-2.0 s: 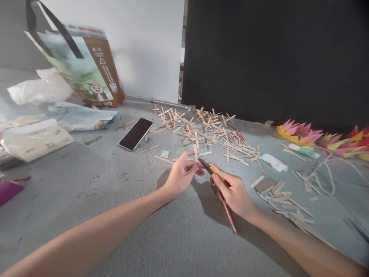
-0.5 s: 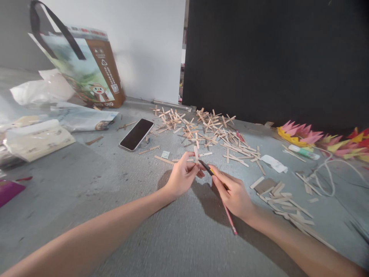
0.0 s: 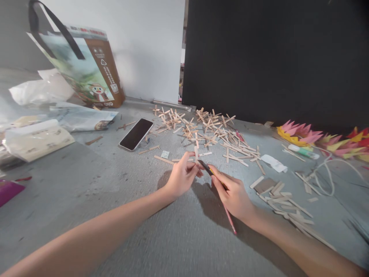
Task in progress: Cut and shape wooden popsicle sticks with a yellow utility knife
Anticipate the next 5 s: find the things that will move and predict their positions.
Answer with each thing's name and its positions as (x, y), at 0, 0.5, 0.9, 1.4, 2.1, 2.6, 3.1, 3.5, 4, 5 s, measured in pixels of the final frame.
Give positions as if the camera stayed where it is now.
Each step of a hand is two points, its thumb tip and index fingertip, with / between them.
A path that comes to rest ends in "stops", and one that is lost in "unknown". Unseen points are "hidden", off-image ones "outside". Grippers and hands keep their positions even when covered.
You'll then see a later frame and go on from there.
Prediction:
yellow and black utility knife: (213, 175) (214, 177) (214, 178) (213, 176) (217, 180) (224, 171) (221, 172) (223, 169) (224, 168) (231, 173)
wooden popsicle stick: (197, 156) (198, 157) (199, 158) (197, 155) (196, 156) (202, 160) (206, 174) (206, 172) (205, 167) (209, 186)
left hand: (200, 165)/(198, 159) (197, 167)/(199, 160) (198, 167)/(201, 160) (201, 165)/(199, 158) (200, 164)/(199, 158) (204, 168)/(201, 168) (208, 180)/(210, 176) (207, 173)/(207, 176) (205, 166)/(205, 169) (202, 178)/(207, 183)
right hand: (215, 179)/(207, 166) (214, 181)/(207, 168) (214, 181)/(207, 168) (213, 176)/(207, 166) (214, 173)/(206, 168) (215, 174)/(214, 170) (211, 172)/(212, 170) (212, 171)/(214, 163) (214, 169)/(215, 173) (230, 174)/(218, 168)

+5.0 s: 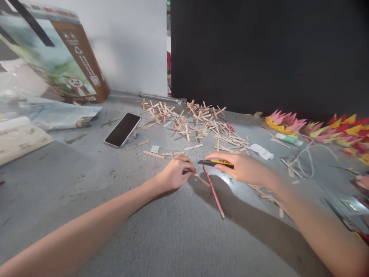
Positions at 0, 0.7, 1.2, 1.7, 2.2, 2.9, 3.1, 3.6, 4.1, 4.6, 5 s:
yellow and black utility knife: (219, 163) (215, 177) (214, 178) (208, 180) (208, 179) (208, 178) (208, 179) (208, 177) (219, 147) (219, 150) (207, 162)
wooden popsicle stick: (199, 178) (200, 180) (200, 180) (200, 180) (200, 179) (200, 179) (201, 180) (201, 179) (200, 177) (183, 154) (182, 146)
left hand: (192, 171)/(197, 175) (194, 172)/(194, 175) (194, 172)/(194, 175) (194, 172)/(193, 175) (195, 172)/(194, 175) (194, 172)/(194, 175) (194, 172)/(194, 175) (194, 172)/(194, 175) (198, 173)/(198, 172) (187, 160)/(189, 163) (182, 151)/(182, 152)
right hand: (218, 165)/(206, 159) (217, 175)/(203, 176) (216, 176)/(203, 176) (219, 181)/(205, 179) (221, 181)/(206, 178) (219, 180)/(205, 178) (220, 182)/(207, 180) (219, 177)/(207, 178) (216, 148)/(213, 139) (216, 151)/(214, 144) (204, 167)/(201, 150)

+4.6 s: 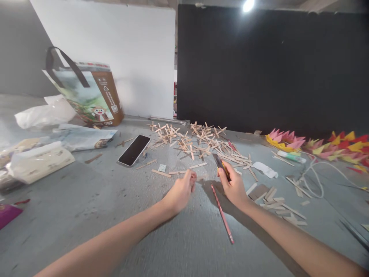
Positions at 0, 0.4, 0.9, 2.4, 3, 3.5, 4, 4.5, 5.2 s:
yellow and black utility knife: (223, 168) (212, 181) (208, 187) (211, 193) (211, 193) (201, 202) stops
wooden popsicle stick: (190, 172) (188, 165) (191, 165) (194, 171) stops
left hand: (193, 178)/(196, 181) (188, 169)/(189, 170) (193, 172)/(190, 173) (195, 180)/(198, 173) (196, 180)/(198, 173) (194, 173)/(192, 175) stops
right hand: (220, 170)/(218, 162) (210, 185)/(206, 168) (207, 192)/(200, 173) (209, 196)/(199, 177) (208, 195)/(199, 176) (198, 207)/(199, 177) (197, 208)/(198, 179) (198, 205)/(199, 178) (201, 204)/(199, 181)

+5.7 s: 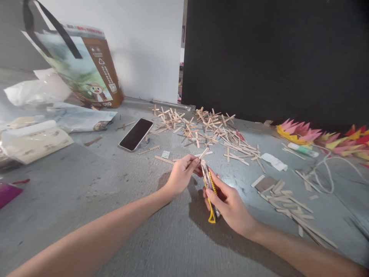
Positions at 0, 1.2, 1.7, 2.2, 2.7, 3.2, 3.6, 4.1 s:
yellow and black utility knife: (210, 191) (212, 191) (212, 192) (213, 191) (217, 185) (227, 164) (229, 165) (224, 166)
wooden popsicle stick: (201, 156) (201, 156) (201, 155) (201, 156) (200, 154) (207, 161) (208, 171) (206, 172)
left hand: (201, 159)/(201, 165) (199, 157)/(197, 167) (198, 157)/(197, 166) (198, 156)/(196, 166) (195, 156)/(197, 164) (201, 162)/(202, 166) (207, 170)/(205, 178) (207, 170)/(206, 180)
right hand: (208, 189)/(206, 169) (209, 186)/(203, 170) (209, 187)/(202, 171) (210, 185)/(202, 173) (214, 182)/(209, 167) (223, 168)/(219, 161) (212, 172)/(219, 163) (216, 168)/(219, 174)

